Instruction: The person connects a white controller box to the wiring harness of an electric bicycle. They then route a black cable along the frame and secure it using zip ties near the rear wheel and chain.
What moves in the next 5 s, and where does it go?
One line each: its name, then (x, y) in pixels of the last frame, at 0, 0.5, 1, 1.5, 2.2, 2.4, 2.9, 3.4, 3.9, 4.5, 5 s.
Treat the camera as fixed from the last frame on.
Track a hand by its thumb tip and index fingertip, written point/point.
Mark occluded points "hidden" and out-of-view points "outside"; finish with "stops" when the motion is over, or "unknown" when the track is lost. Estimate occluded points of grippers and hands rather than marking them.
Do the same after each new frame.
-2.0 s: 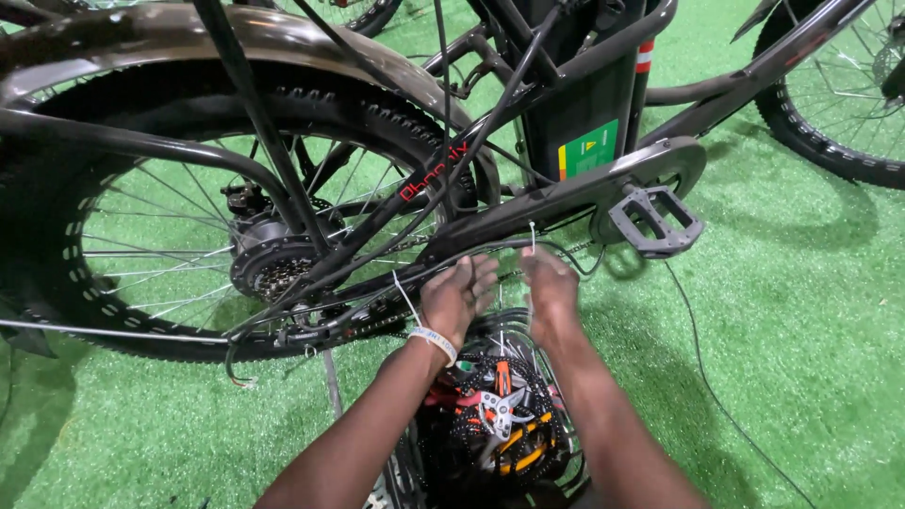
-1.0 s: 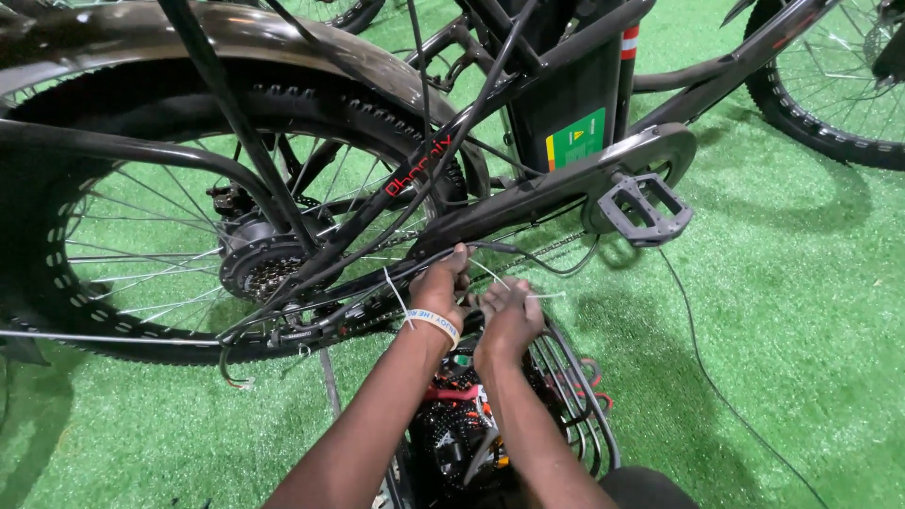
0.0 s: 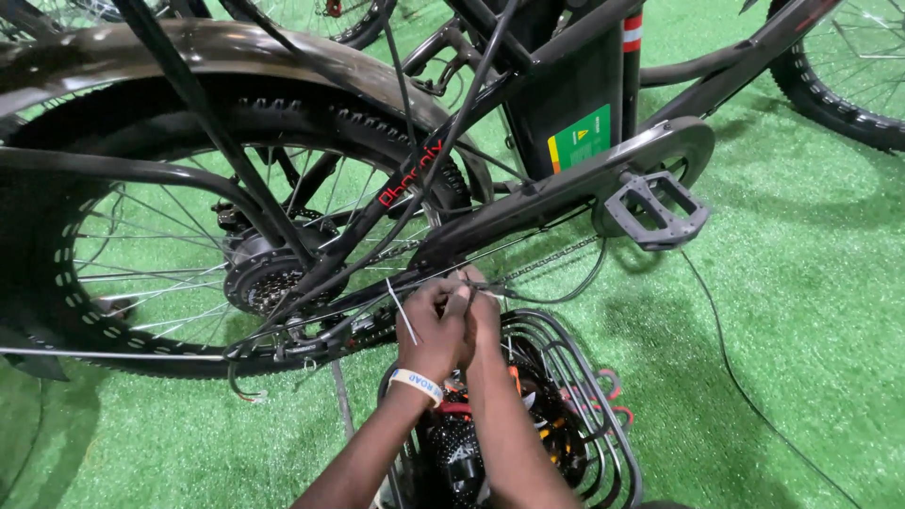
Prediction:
white zip tie: (468, 281) (460, 268) (467, 273) (478, 268) (482, 268) (482, 267) (481, 267) (480, 265) (481, 267) (482, 281) (485, 284)
black cable: (537, 300) (538, 303) (553, 282) (558, 299) (564, 295) (565, 296) (564, 296) (567, 293) (567, 293) (573, 287) (580, 285)
left hand: (458, 290)/(467, 288) (494, 294)/(453, 260) (468, 279)/(465, 251) (468, 268)/(469, 261) (475, 269)/(472, 262) (474, 269)/(471, 261) (471, 269)/(471, 259) (472, 269)/(470, 259) (471, 271)/(476, 263) (466, 275)/(480, 263) (468, 282)/(480, 278)
right hand: (460, 282)/(455, 277) (464, 285)/(462, 280) (484, 291)/(483, 285) (482, 282)/(486, 268) (496, 283)/(494, 268) (495, 282)/(492, 266) (494, 281)/(492, 267) (490, 280)/(487, 268) (485, 276)/(479, 268) (499, 285)/(488, 288) (498, 287)/(489, 286)

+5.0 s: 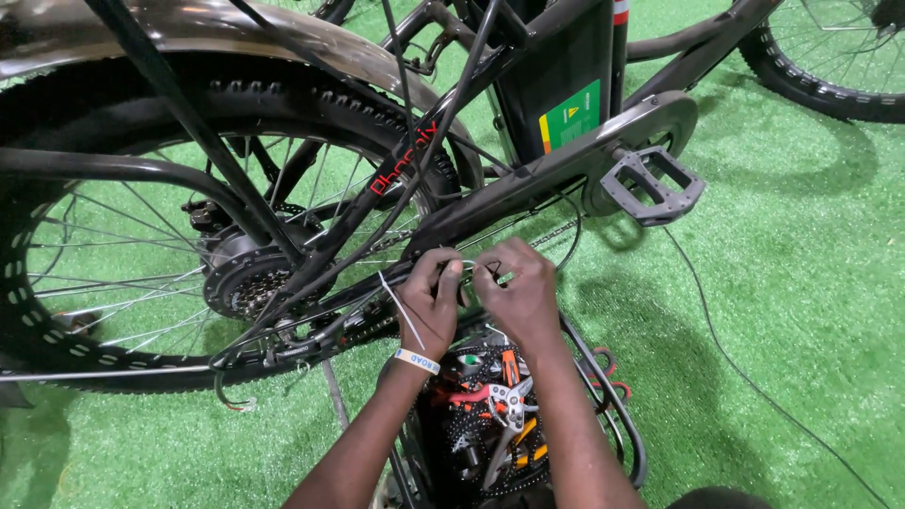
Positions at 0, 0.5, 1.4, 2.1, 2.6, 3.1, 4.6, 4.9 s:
white zip tie: (471, 264) (468, 269) (449, 271) (443, 272) (444, 265) (449, 259) (462, 263) (465, 274)
black cable: (564, 260) (565, 260) (550, 277) (544, 270) (544, 277) (540, 269) (547, 205) (539, 221)
left hand: (454, 263)/(466, 259) (454, 268)/(466, 269) (446, 285)/(456, 282) (442, 281)/(452, 272) (447, 283)/(461, 277) (454, 270)/(462, 269) (468, 259)/(473, 241) (473, 258)/(465, 246)
right hand: (484, 267)/(475, 266) (479, 272)/(470, 266) (467, 289)/(461, 299) (459, 292)/(453, 295) (456, 280)/(445, 298) (472, 273)/(456, 288) (498, 225)/(504, 225) (488, 237)/(503, 238)

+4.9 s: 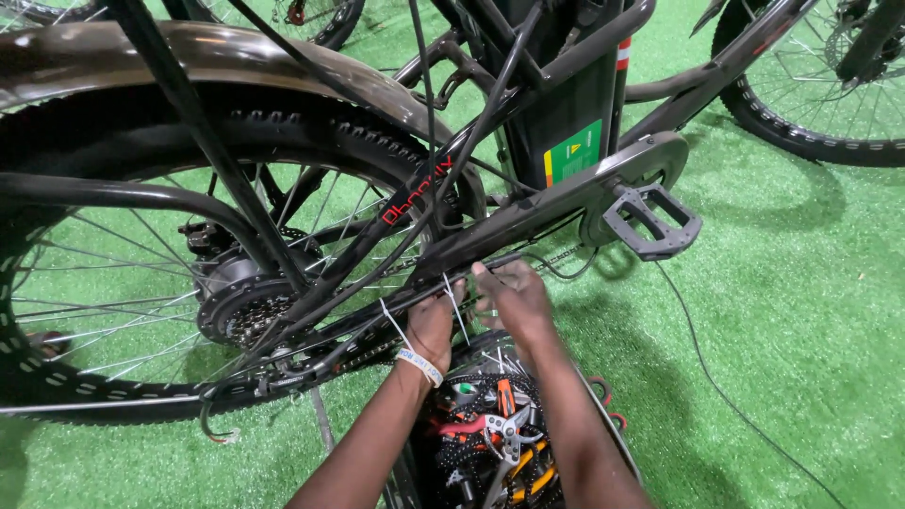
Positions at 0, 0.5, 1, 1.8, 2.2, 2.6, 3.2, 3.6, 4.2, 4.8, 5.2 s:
white zip tie: (455, 305) (463, 276) (471, 281) stops
black cable: (530, 256) (522, 254) (529, 247) (531, 259) (528, 265) (528, 263) (527, 277) (526, 280) (532, 280) (528, 261) (526, 255)
left hand: (464, 290)/(456, 277) (470, 286)/(467, 281) (454, 278)/(455, 281) (453, 273)/(457, 274) (460, 285)/(455, 275) (459, 283)/(460, 278) (457, 275)/(460, 277) (458, 278)/(462, 280) (464, 292)/(458, 280) (452, 270)/(455, 276) (449, 269)/(451, 276)
right hand: (480, 271)/(494, 271) (472, 289)/(487, 272) (482, 286)/(492, 267) (493, 282)/(499, 272) (489, 284)/(498, 275) (487, 288)/(501, 274) (488, 297)/(475, 296) (486, 292)/(468, 295) (491, 292)/(472, 292) (494, 292)/(475, 293) (495, 302)/(474, 301)

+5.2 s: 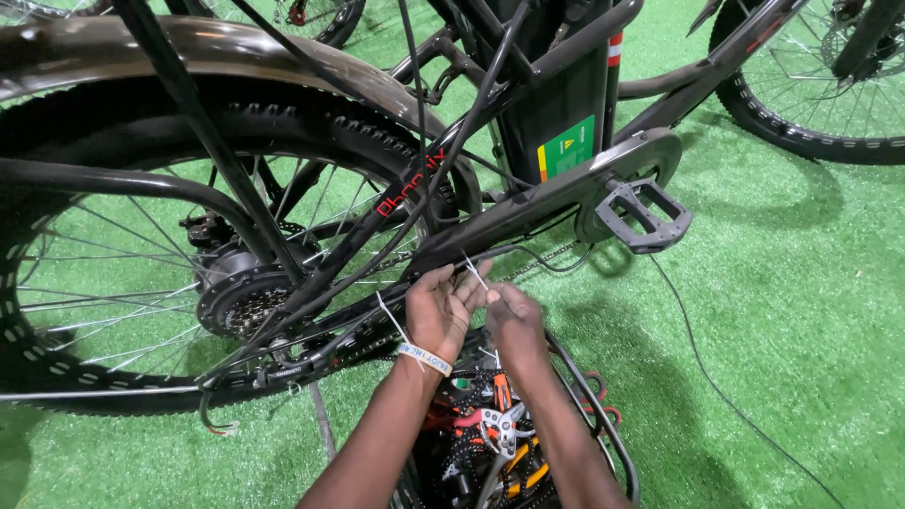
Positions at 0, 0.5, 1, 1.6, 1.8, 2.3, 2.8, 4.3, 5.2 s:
white zip tie: (478, 276) (476, 273) (479, 267) (475, 264) (484, 270) (479, 267) (493, 263) (513, 265) (513, 265)
white zip tie: hidden hidden hidden hidden hidden hidden hidden (555, 296) (573, 237)
black cable: (526, 250) (522, 247) (525, 250) (529, 246) (533, 255) (535, 254) (517, 251) (551, 238) (551, 238)
black wire basket of tools: (501, 426) (501, 426) (501, 426) (501, 426) (501, 426) (501, 426) (501, 426) (578, 376) (581, 361)
left hand: (450, 265)/(451, 272) (446, 261)/(449, 269) (459, 268)/(463, 269) (458, 272)/(461, 271) (457, 270)/(460, 272) (448, 273)/(446, 277) (455, 276)/(457, 269) (482, 325)/(480, 309) (468, 332)/(470, 295)
right hand: (496, 298)/(475, 297) (494, 292)/(475, 288) (507, 269)/(503, 272) (498, 259)/(484, 281) (502, 262)/(476, 270) (511, 248)/(493, 276) (543, 225)/(518, 252) (562, 298)/(567, 297) (562, 241)/(553, 260)

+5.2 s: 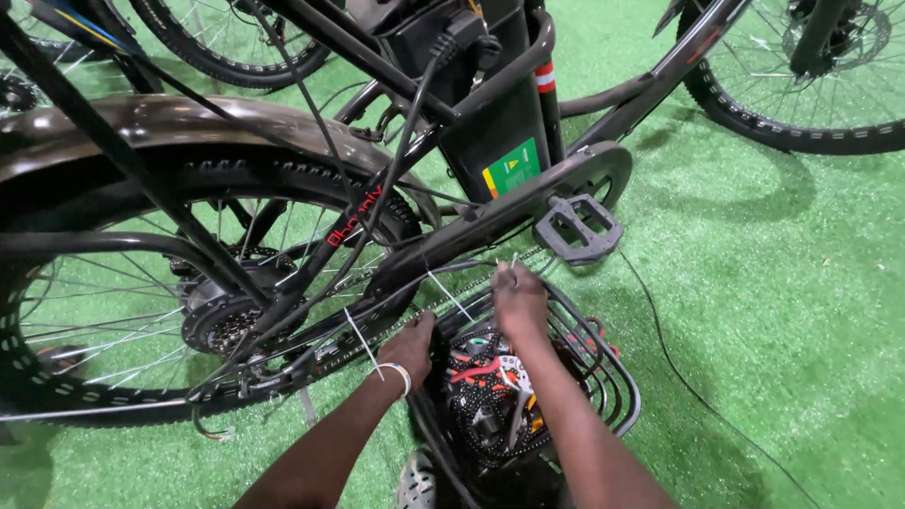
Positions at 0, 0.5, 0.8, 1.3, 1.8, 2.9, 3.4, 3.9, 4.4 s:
white zip tie: (513, 264) (467, 313) (498, 298) (496, 312) (497, 271) hidden (524, 238) (513, 251) (519, 238)
black cable: (488, 263) (488, 263) (481, 248) (500, 246) (467, 241) (523, 197) (490, 219) (487, 214) (513, 232)
left hand: (422, 358)/(425, 320) (442, 318)/(437, 311) (465, 266)/(469, 266) (471, 247)/(479, 253) (445, 221)/(441, 214) (502, 190)/(488, 175) (457, 184)/(445, 172) (457, 179)/(444, 162) (460, 280)/(458, 273)
right hand: (502, 270)/(496, 287) (497, 260)/(493, 256) (497, 240)/(509, 240) (514, 248)/(511, 249) (498, 288)/(498, 267) (482, 254)/(472, 249) (494, 241)/(501, 232) (496, 231)/(505, 223) (485, 237)/(494, 233)

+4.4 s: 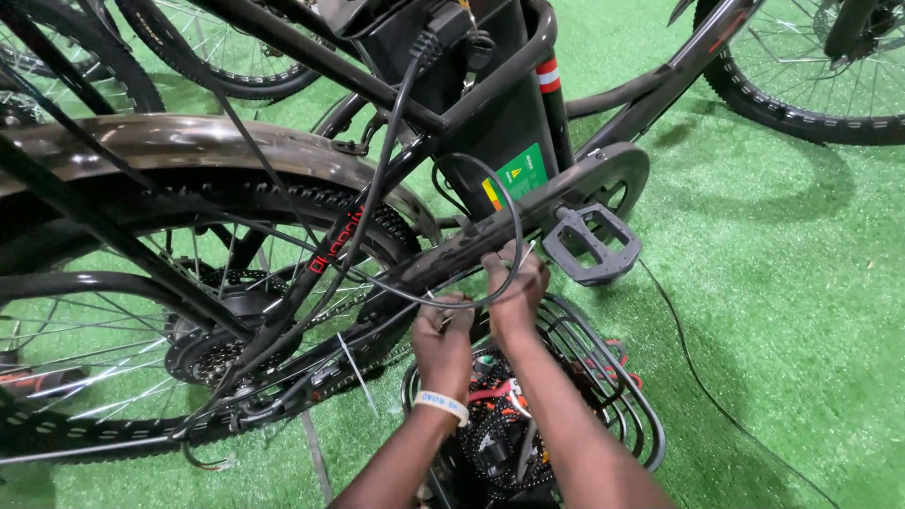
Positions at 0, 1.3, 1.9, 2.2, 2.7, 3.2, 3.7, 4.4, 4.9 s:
white zip tie: (525, 256) (535, 287) (541, 289) (514, 291) (497, 270) (508, 284) (489, 274) (484, 273) (496, 283)
left hand: (465, 308)/(463, 301) (473, 293)/(476, 288) (473, 279)/(477, 278) (475, 272)/(474, 274) (473, 285)/(471, 283) (467, 296)/(464, 297) (482, 263)/(482, 270) (487, 267)/(490, 262) (472, 286)/(466, 291)
right hand: (489, 259)/(498, 253) (578, 284)/(559, 283) (597, 296)/(571, 294) (547, 293)/(528, 295) (478, 269)/(486, 275) (492, 268)/(496, 264) (491, 274)/(493, 268) (505, 283)/(503, 268) (534, 302)/(530, 297)

